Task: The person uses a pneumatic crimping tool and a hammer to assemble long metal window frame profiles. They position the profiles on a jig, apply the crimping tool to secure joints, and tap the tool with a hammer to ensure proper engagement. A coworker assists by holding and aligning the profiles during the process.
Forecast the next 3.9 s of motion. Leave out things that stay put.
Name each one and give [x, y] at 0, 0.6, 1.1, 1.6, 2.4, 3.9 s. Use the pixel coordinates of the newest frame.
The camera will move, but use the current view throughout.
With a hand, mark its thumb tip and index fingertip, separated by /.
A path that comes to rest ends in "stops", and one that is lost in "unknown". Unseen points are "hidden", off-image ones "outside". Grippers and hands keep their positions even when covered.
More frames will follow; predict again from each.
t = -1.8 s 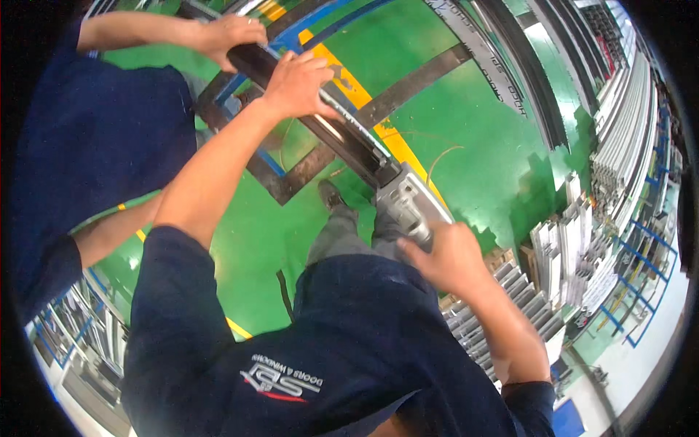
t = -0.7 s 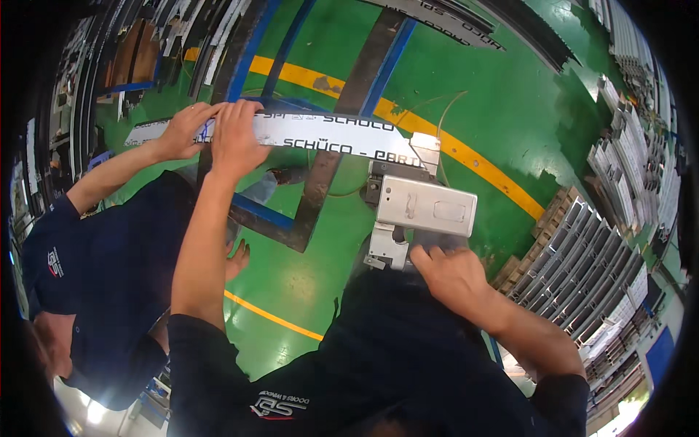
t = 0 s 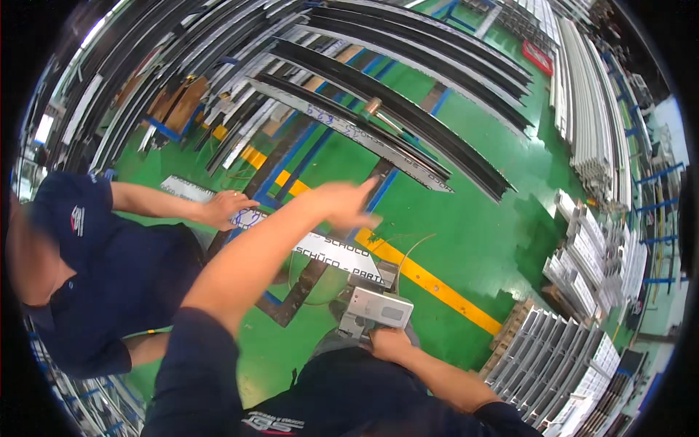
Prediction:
silver pneumatic crimping tool: [375, 308] [374, 305] [376, 295] [373, 305] [364, 309] [360, 314]
black metal profile with white film: [278, 227] [266, 230] [262, 224] [266, 233] [264, 237] [260, 234]
left hand: [363, 228]/[361, 178] [316, 263]/[312, 219] [309, 262]/[300, 237] [322, 245]/[305, 235] [317, 243]/[309, 241] [312, 262]/[300, 241]
right hand: [361, 349]/[373, 341] [362, 349]/[375, 339] [387, 324]/[400, 305] [379, 334]/[389, 314] [368, 342]/[381, 330] [362, 347]/[376, 339]

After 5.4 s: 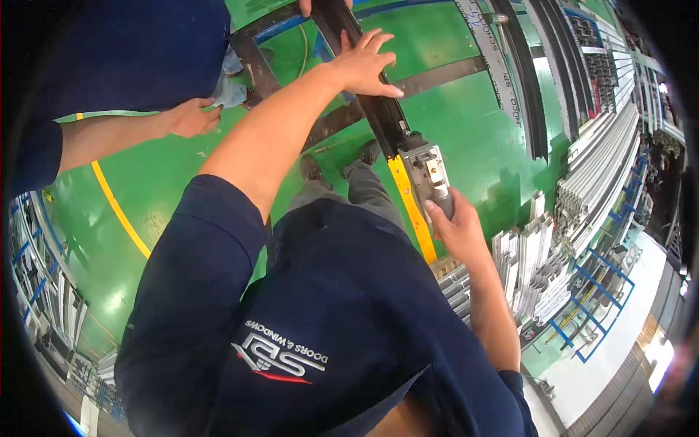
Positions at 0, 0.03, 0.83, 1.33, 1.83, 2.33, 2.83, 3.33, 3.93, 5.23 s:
silver pneumatic crimping tool: [426, 175] [427, 174] [402, 181] [372, 178] [377, 186] [397, 189] [403, 189] [402, 187] [402, 189] [393, 195]
black metal profile with white film: [345, 42] [346, 39] [332, 36] [348, 26] [352, 26] [350, 27] [345, 35] [344, 38] [349, 44] [352, 34]
green-handled mallet: [507, 44] [507, 44] [507, 44] [507, 44] [496, 34] [511, 22] [417, 98] [418, 111] [423, 73] [465, 78]
left hand: [391, 88]/[384, 66] [393, 88]/[382, 69] [382, 69]/[378, 65] [386, 213]/[397, 209] [423, 215]/[417, 218] [431, 214]/[428, 225] [422, 210]/[433, 229] [425, 214]/[434, 232] [428, 216]/[432, 234] [432, 227]/[423, 225]
right hand: [425, 207]/[441, 187] [423, 206]/[439, 189] [402, 222]/[413, 209] [422, 221]/[429, 208] [492, 29]/[494, 30] [502, 18]/[505, 23] [410, 102]/[421, 108] [408, 113]/[415, 111] [410, 83]/[415, 83] [457, 77]/[459, 83]

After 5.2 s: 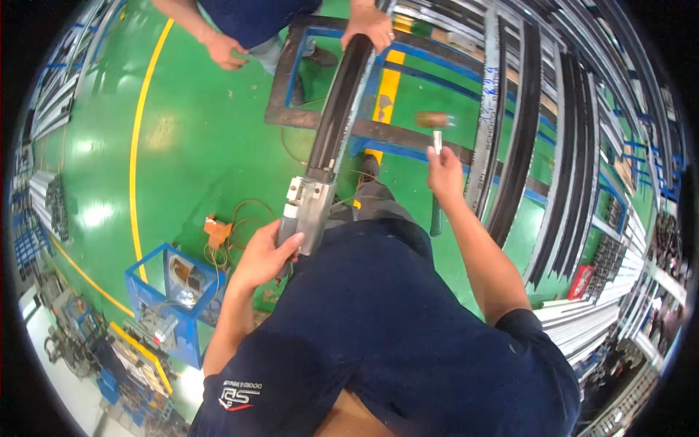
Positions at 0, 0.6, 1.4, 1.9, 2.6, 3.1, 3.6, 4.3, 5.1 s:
silver pneumatic crimping tool: [307, 208] [304, 210] [304, 211] [302, 210] [342, 157] stops
black metal profile with white film: [357, 60] [359, 54] [358, 51] [355, 46] [371, 18] [371, 30] [367, 35] stops
green-handled mallet: [438, 156] [503, 180] [510, 175] [510, 175] [512, 176] [509, 182] stops
left hand: [301, 237]/[300, 235] [282, 235]/[276, 220] [272, 225]/[270, 213] [300, 237]/[281, 220] [348, 173]/[343, 177] [338, 177]/[336, 181] [271, 217]/[273, 211] [257, 221]/[253, 227] [223, 286]/[221, 282]
right hand: [431, 151]/[432, 160] [501, 166]/[502, 174] [508, 165]/[519, 167] [505, 168]/[519, 166] [515, 157]/[534, 156] [407, 230]/[408, 215] [429, 270]/[424, 268] [418, 308]/[414, 308] [410, 304]/[412, 306]

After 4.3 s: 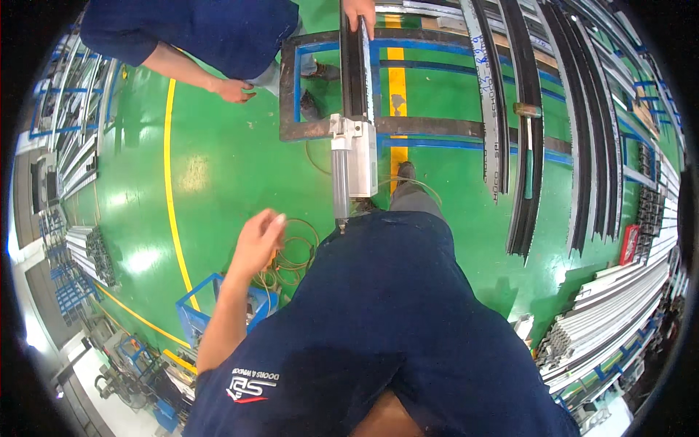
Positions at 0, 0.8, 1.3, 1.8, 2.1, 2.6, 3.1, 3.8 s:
left hand: [287, 227]/[285, 234] [265, 294]/[263, 292] [408, 266]/[409, 256] [434, 278]/[431, 267] [420, 264]/[411, 257] [461, 272]/[451, 262] [474, 272]/[467, 263] [452, 308]/[443, 299]
right hand: [462, 293]/[458, 294] [450, 288]/[453, 291] [412, 264]/[419, 261] [453, 326]/[452, 322] [460, 299]/[465, 292] [482, 308]/[480, 304] [473, 310]/[476, 307] [486, 298]/[488, 295]

